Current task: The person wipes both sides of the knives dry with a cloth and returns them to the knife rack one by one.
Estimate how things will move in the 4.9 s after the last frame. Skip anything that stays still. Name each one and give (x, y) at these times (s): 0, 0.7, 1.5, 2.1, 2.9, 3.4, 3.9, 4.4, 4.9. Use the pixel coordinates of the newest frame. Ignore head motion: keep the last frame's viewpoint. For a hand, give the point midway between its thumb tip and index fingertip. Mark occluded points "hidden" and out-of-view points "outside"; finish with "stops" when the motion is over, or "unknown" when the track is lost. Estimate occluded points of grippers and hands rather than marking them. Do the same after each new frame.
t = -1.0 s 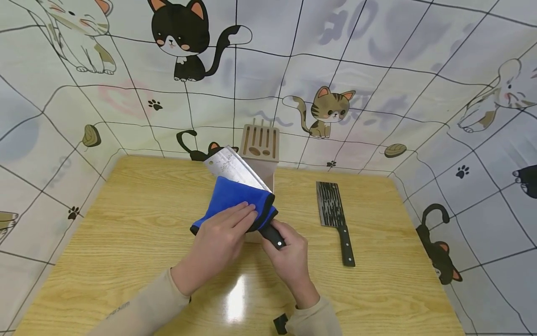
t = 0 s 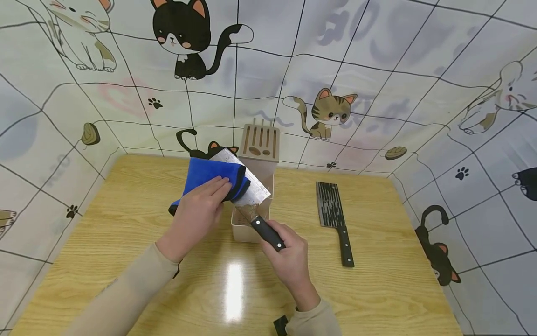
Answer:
blue cloth with black trim: (210, 183) (203, 175) (224, 187) (210, 176) (206, 174) (224, 187) (224, 187) (207, 173) (200, 168)
left hand: (229, 193) (223, 183) (246, 201) (230, 184) (227, 181) (247, 200) (246, 196) (228, 179) (219, 172)

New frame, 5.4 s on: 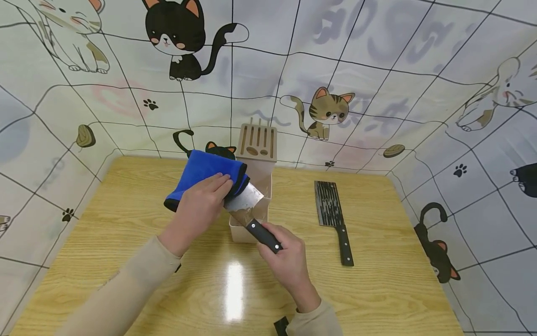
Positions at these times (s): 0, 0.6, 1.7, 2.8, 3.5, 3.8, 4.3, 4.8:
silver cleaver with black handle: (242, 197) (243, 194) (241, 198) (243, 198) (242, 193) (240, 187) stops
blue cloth with black trim: (208, 179) (223, 188) (199, 170) (208, 181) (228, 198) (235, 205) (241, 215) (231, 202)
left hand: (230, 188) (246, 200) (217, 175) (231, 191) (254, 213) (261, 222) (267, 231) (254, 217)

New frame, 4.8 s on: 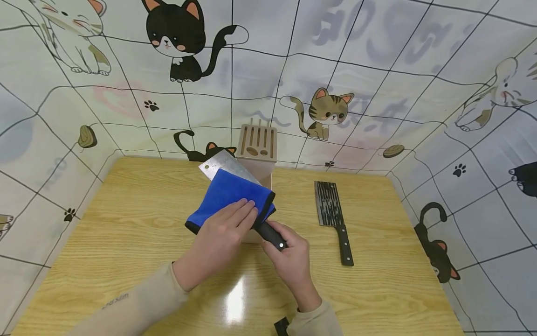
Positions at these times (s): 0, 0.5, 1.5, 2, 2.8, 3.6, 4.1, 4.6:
silver cleaver with black handle: (241, 187) (244, 189) (244, 182) (245, 183) (254, 183) (266, 174) (272, 171) (273, 165)
blue cloth with black trim: (231, 202) (220, 190) (245, 213) (233, 200) (202, 171) (172, 164) (150, 166) (133, 173)
left hand: (254, 216) (242, 205) (269, 233) (255, 214) (210, 182) (170, 172) (151, 174) (137, 178)
right hand: (268, 231) (267, 231) (268, 231) (269, 229) (277, 227) (291, 212) (295, 207) (298, 203)

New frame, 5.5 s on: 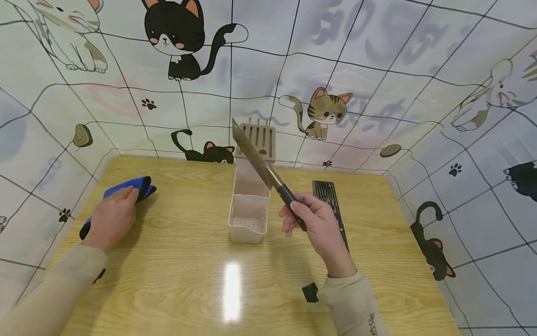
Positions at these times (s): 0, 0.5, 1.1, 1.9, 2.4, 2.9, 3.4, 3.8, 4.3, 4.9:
silver cleaver with black handle: (265, 172) (263, 173) (265, 164) (265, 156) (266, 154) (264, 155) (265, 154) (263, 153) (259, 151) (255, 149)
blue cloth with black trim: (121, 199) (122, 210) (122, 213) stops
left hand: (137, 196) (143, 208) (162, 204) (230, 196) (239, 200) stops
right hand: (291, 203) (290, 202) (294, 192) (294, 179) (295, 173) (289, 172) (288, 168) (283, 164) (274, 155) (261, 152)

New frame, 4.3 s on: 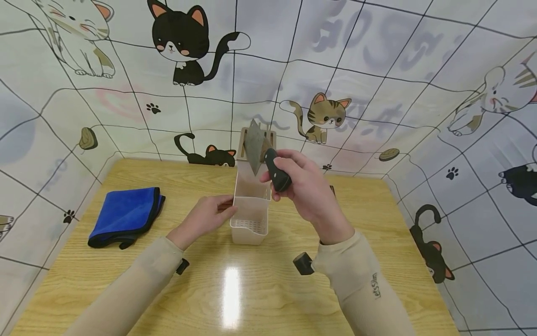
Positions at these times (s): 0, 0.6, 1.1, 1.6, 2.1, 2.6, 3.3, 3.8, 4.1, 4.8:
silver cleaver with black handle: (261, 153) (257, 151) (257, 150) (256, 147) (253, 142) (252, 136) (250, 129) (250, 125) stops
right hand: (275, 157) (263, 153) (258, 158) (265, 147) (262, 135) (260, 124) (258, 120) (256, 118) (255, 116) (251, 113)

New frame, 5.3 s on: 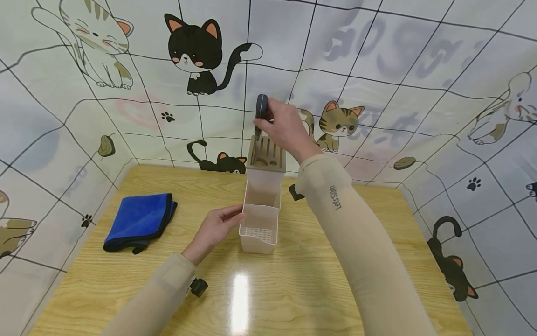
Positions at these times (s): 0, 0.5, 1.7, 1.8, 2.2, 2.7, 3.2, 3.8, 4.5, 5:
right hand: (261, 120) (260, 122) (260, 128) (260, 128) (260, 128) (257, 128) (258, 128) (265, 140) (274, 162) (287, 175)

